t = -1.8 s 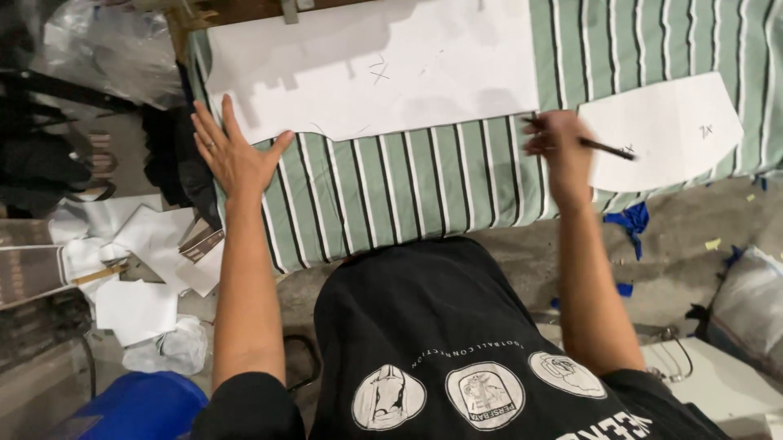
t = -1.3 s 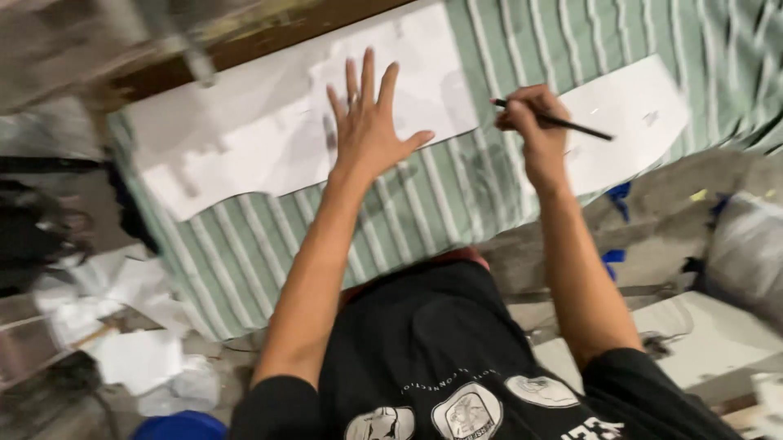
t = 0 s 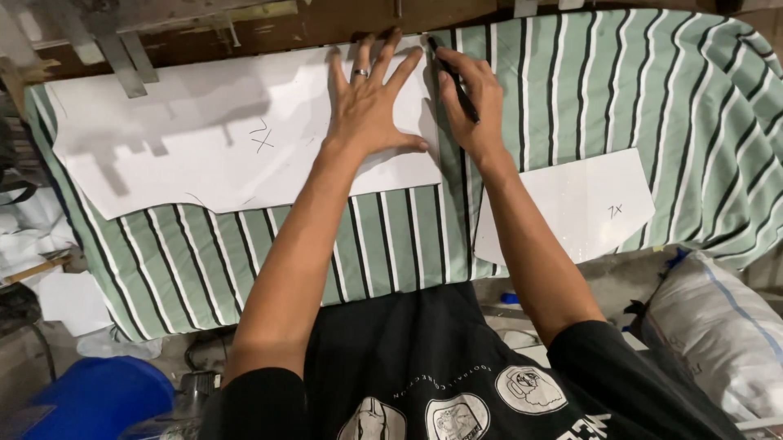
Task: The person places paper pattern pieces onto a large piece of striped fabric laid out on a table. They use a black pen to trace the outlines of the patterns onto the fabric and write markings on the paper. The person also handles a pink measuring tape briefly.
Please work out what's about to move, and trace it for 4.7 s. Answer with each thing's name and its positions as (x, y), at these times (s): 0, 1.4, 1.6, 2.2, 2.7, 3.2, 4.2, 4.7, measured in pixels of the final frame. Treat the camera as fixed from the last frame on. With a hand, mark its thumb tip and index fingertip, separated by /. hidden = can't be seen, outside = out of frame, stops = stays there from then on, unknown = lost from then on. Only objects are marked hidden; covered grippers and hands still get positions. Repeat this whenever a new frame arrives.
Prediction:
black pen: (455, 81) (470, 114) (478, 121) (497, 160) (486, 182) (492, 153) (468, 75) (466, 112)
left hand: (422, 157)/(418, 53) (417, 63)/(420, 71) (419, 74)/(428, 76) (438, 120)/(445, 113) (418, 147)/(423, 147) (429, 118)/(432, 115) (424, 161)/(409, 59) (425, 156)/(405, 66)
right hand: (446, 76)/(443, 52) (472, 106)/(453, 91) (480, 115)/(461, 95) (448, 142)/(464, 125) (427, 158)/(440, 152) (443, 118)/(452, 117) (430, 48)/(444, 56) (431, 85)/(443, 88)

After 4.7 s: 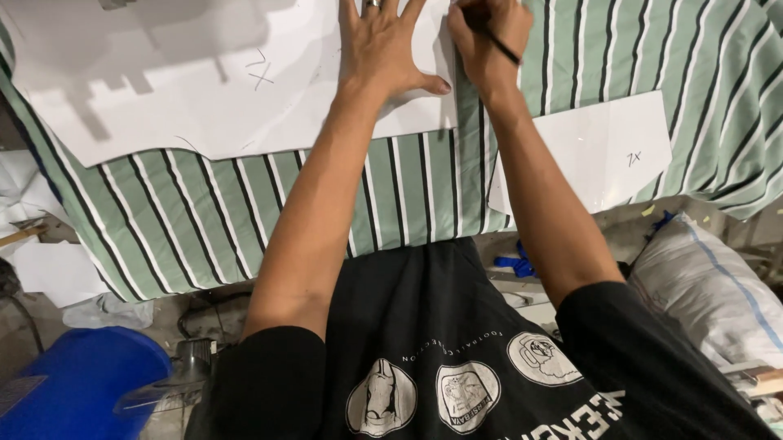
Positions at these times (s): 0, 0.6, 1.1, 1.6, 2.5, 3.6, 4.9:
black pen: (494, 39) (497, 145) hidden hidden (494, 161) (469, 166) (235, 154)
left hand: (444, 94)/outside (444, 95)/outside (443, 93)/outside (442, 94)/outside (448, 95)/(445, 45) (392, 101)/(424, 111) (250, 107)/(319, 87)
right hand: (456, 5)/(470, 10) (460, 116)/(470, 117) outside unknown

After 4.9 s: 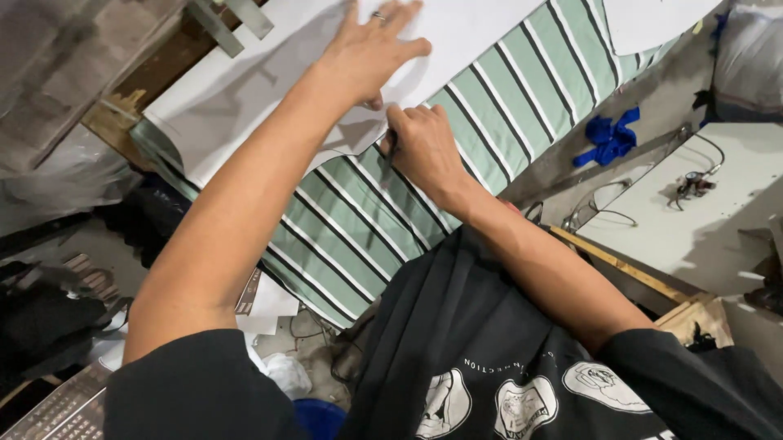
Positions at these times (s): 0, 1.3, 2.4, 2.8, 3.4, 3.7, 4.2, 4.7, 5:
black pen: (391, 142) (554, 125) (548, 42) (432, 134) (391, 163) (441, 135) (377, 155) (287, 232) (288, 253)
left hand: (367, 106)/(423, 44) (373, 82)/outside (387, 72)/(467, 40) (393, 75)/(460, 33) (378, 110)/(380, 100) (350, 135)/(380, 99) (313, 158)/(352, 113) (315, 158)/(329, 87) (314, 162)/(327, 90)
right hand: (389, 139)/(397, 130) (518, 91)/(523, 89) (520, 27)/(527, 27) (422, 122)/(427, 120) (378, 163)/(380, 156) (401, 138)/(400, 132) (353, 168)/(355, 162) (302, 215)/(293, 201) (295, 243)/(287, 235)

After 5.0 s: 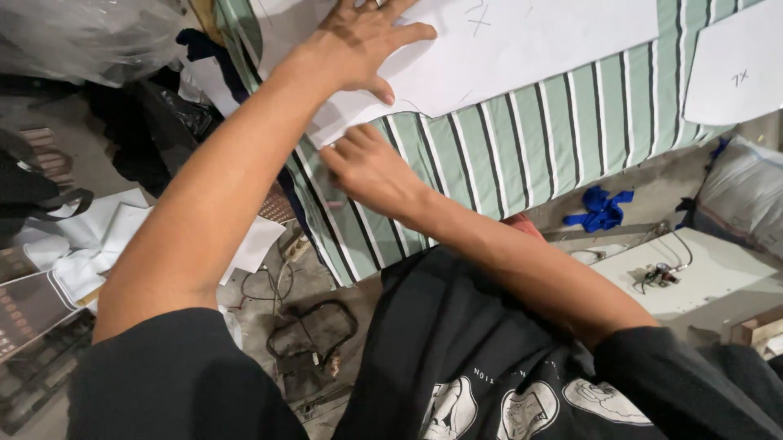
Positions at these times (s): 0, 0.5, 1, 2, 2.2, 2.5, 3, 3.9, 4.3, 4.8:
black pen: (333, 178) (401, 50) (282, 73) (302, 5) (276, 35) (289, 92) outside outside outside (304, 12)
left hand: (383, 102)/(431, 32) (409, 77)/(398, 42) (409, 72)/(372, 26) (411, 76)/(349, 27) (405, 73)/(340, 29) (403, 68)/(344, 28) (398, 65)/(342, 23) (382, 56)/(320, 17) (383, 59)/(318, 14) (366, 64)/(302, 11)
right hand: (342, 172)/(340, 160) (362, 69)/(354, 60) (259, 87)/(247, 79) (283, 38)/(278, 35) (271, 73)/(263, 66) (304, 117)/(289, 112) (244, 39)/(238, 34) (247, 18)/(246, 14) outside (278, 6)/outside

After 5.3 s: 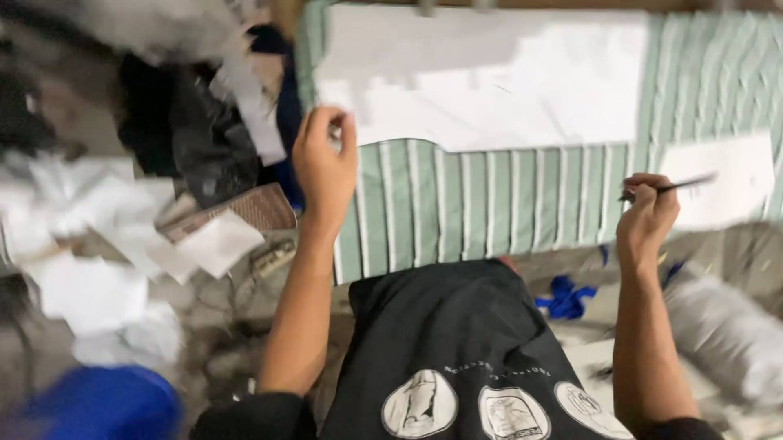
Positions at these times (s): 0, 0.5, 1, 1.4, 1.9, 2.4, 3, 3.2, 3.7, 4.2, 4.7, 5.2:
large white paper pattern: (483, 76) (483, 76) (662, 121) outside stops
small white paper sleeve pattern: (719, 183) (719, 183) (719, 183) (719, 183) (713, 172) (690, 195) (535, 205) (533, 204) stops
black pen: (668, 188) (657, 140) (704, 152) (740, 160) (782, 171) (764, 199) (589, 198) (589, 200) (595, 187) stops
left hand: (355, 120)/(346, 113) (447, 166)/(433, 151) (504, 197)/(495, 195) (648, 200)/(617, 176) (653, 189)/(622, 180) (640, 203)/(629, 183) (465, 216)/(437, 193) (461, 216)/(441, 192) (517, 249)/(525, 212) stops
right hand: (648, 189)/(637, 184) (642, 139)/(643, 136) (753, 210)/(760, 201) unknown

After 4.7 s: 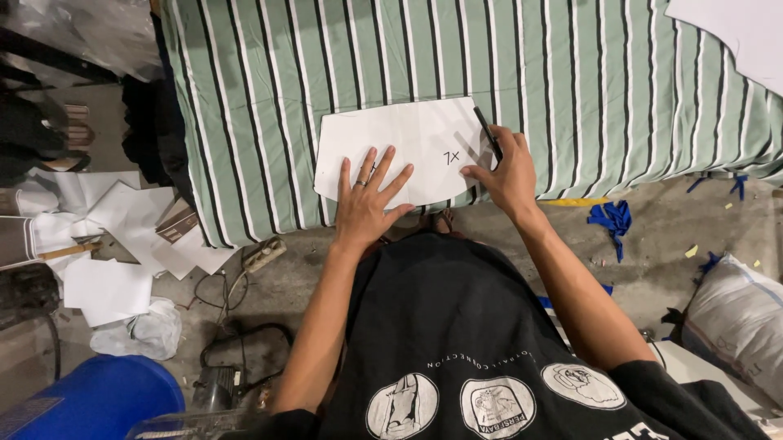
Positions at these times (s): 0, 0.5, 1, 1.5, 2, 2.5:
small white paper sleeve pattern: (404, 153) (405, 154) (404, 154) (406, 155) (317, 176) (314, 176)
black pen: (488, 133) (490, 133) (490, 133) (494, 129) (388, 143) (380, 144)
left hand: (414, 210)/(412, 167) (416, 211)/(413, 168) (416, 208)/(413, 167) (411, 210)/(406, 170) (323, 224)/(293, 182) (282, 207)/(237, 174)
right hand: (463, 172)/(493, 129) (463, 172)/(493, 130) (464, 173)/(493, 131) (467, 164)/(492, 140) (381, 174)/(402, 151) (372, 176)/(389, 149)

